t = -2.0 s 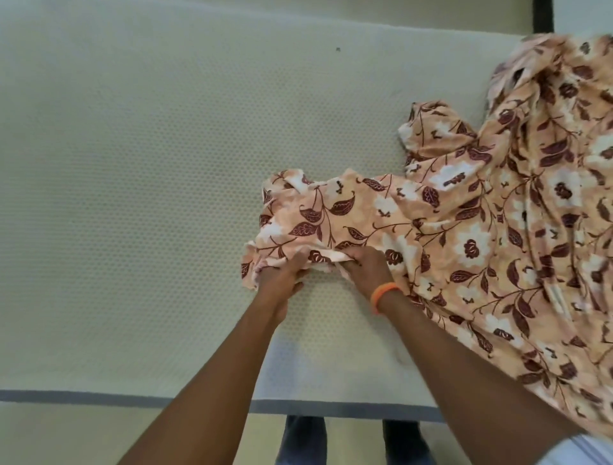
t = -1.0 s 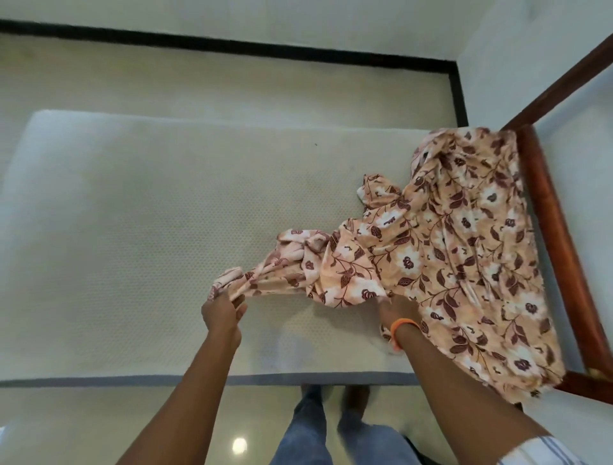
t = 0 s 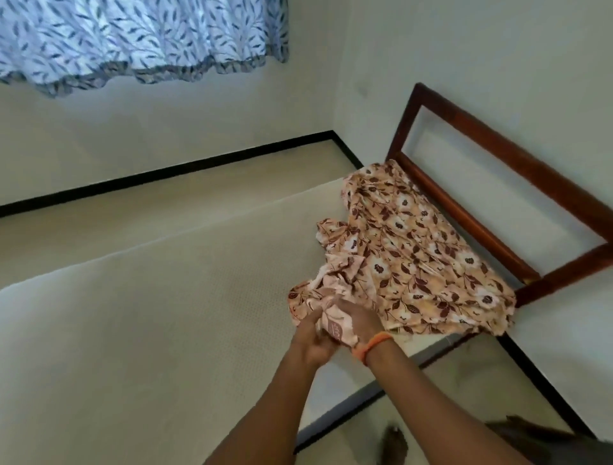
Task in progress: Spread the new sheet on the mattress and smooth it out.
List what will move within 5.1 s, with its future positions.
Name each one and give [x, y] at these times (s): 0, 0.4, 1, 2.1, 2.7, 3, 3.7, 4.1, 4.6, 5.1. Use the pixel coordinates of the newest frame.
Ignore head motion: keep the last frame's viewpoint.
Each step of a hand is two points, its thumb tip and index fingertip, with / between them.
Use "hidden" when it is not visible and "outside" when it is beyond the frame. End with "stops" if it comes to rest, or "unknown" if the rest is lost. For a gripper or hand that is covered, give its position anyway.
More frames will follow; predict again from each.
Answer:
peach floral bed sheet: [402, 259] [392, 272] [343, 329] outside outside outside outside [184, 438] [94, 416] [64, 371]
left hand: [325, 307]/[344, 312] [310, 320]/[326, 329] [158, 434]/[181, 432] outside outside outside outside [36, 455]/outside [82, 377]/[69, 376] [17, 331]/[12, 340]
right hand: [329, 299]/[332, 303] [333, 339]/[325, 338] outside outside outside outside [85, 457]/[101, 461] [147, 426]/[162, 420] [20, 405]/[23, 399] [60, 330]/[81, 329]

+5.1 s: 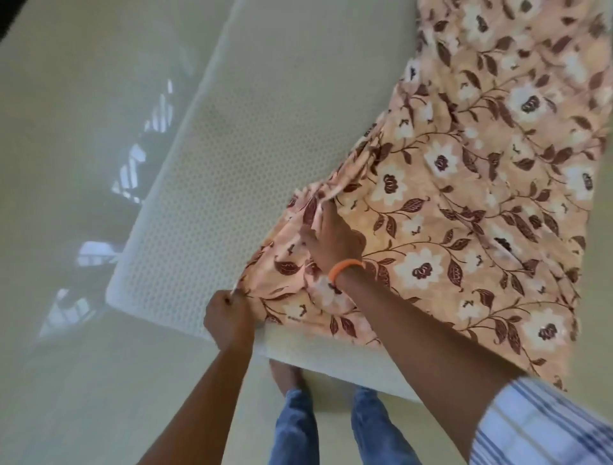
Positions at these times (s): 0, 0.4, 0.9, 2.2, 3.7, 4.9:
peach floral bed sheet: [469, 192] [413, 195] [442, 181] [233, 215] [458, 270] [508, 256]
left hand: [233, 291]/[241, 304] [203, 278]/[189, 247] [270, 212]/[276, 208] [35, 323]/[31, 333] [504, 457]/[515, 434] [471, 459]/[463, 437]
right hand: [304, 224]/[321, 203] [285, 226]/[281, 222] [318, 246]/[315, 239] [112, 327]/[115, 340] [555, 447]/[544, 433] [515, 459]/[517, 431]

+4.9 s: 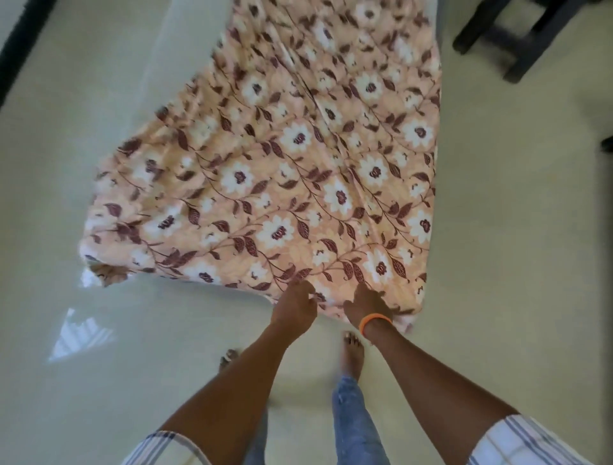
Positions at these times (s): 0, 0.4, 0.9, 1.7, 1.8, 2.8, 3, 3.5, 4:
peach floral bed sheet: [306, 163] [328, 77] [328, 77] [328, 77] [328, 77] [232, 102] [219, 84] [220, 8] outside
left hand: [310, 298]/[311, 291] [50, 275]/[47, 287] outside outside outside [168, 79]/[171, 90] [134, 63]/[126, 72] [129, 13]/[130, 22] outside/[187, 5]
right hand: [347, 300]/[359, 290] [131, 251]/[135, 257] outside outside outside [128, 72]/[117, 71] [146, 93]/[137, 98] [154, 22]/[150, 24] outside

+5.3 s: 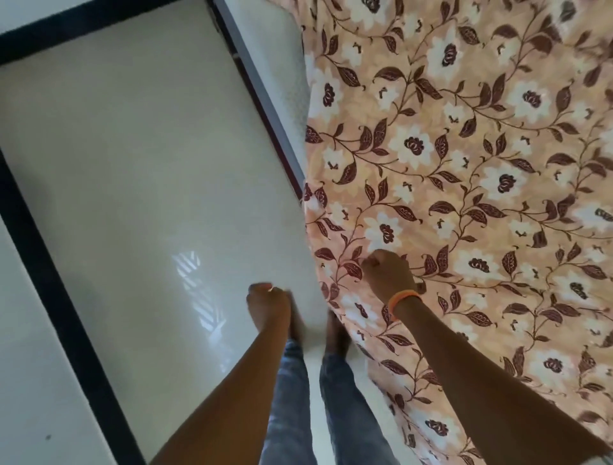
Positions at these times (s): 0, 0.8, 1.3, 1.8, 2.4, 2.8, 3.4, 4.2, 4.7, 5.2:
peach floral bed sheet: [479, 211] [424, 8] outside outside outside outside outside outside [326, 19] [341, 31]
white mattress: [278, 67] [278, 67] [278, 67] [300, 37] outside outside outside hidden hidden hidden
left hand: [276, 293]/[278, 292] [309, 68]/[316, 62] [294, 33]/[298, 36] [159, 91]/[175, 122] outside outside outside outside outside outside
right hand: [365, 259]/[365, 271] [319, 72]/[319, 84] [337, 40]/[312, 68] [273, 31]/[279, 44] outside outside outside outside outside outside

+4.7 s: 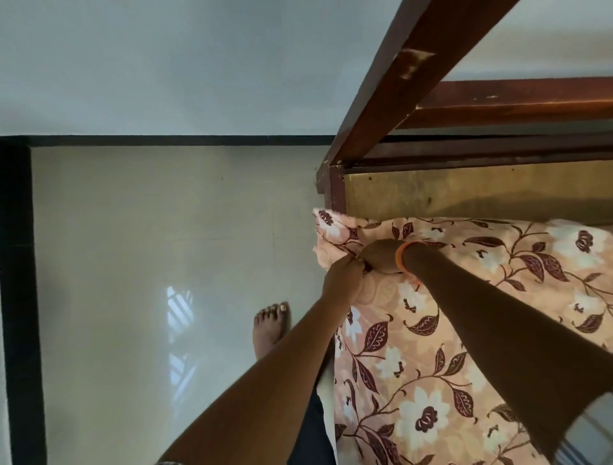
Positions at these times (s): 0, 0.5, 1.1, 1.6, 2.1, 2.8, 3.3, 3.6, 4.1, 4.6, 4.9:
peach floral bed sheet: [460, 336] [469, 351] [466, 354] [471, 358] [586, 423] outside stops
left hand: [355, 261]/[362, 262] [359, 268]/[377, 283] [360, 255]/[363, 262] [349, 254]/[356, 265] [405, 377]/[373, 332] unknown
right hand: [392, 252]/[394, 263] [373, 261]/[370, 262] [350, 241]/[358, 245] [357, 242]/[362, 245] [410, 397]/[432, 352] outside unknown

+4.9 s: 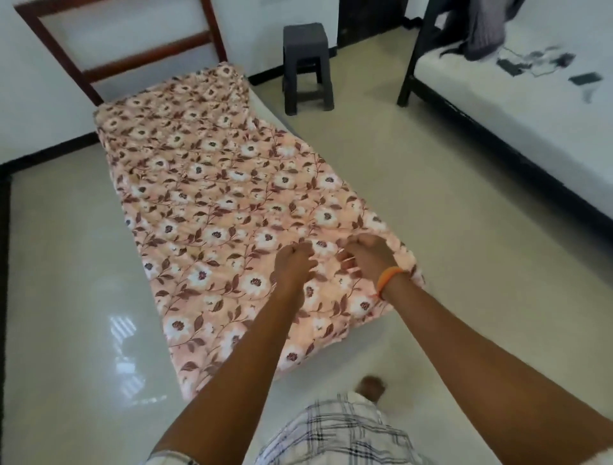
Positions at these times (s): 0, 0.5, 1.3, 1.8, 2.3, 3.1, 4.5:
peach floral bed sheet: [235, 206] [235, 206] [235, 206] [235, 206] [235, 206] [204, 100] [217, 78]
left hand: [309, 245]/[313, 247] [386, 154]/[387, 154] [355, 46]/[357, 45] [290, 9]/[290, 11] [244, 10]/[246, 11] [234, 76]/[244, 86] [233, 64]/[234, 66]
right hand: [345, 246]/[340, 248] [418, 141]/[415, 146] [362, 28]/[363, 31] outside outside [224, 65]/[220, 64] [232, 60]/[229, 62]

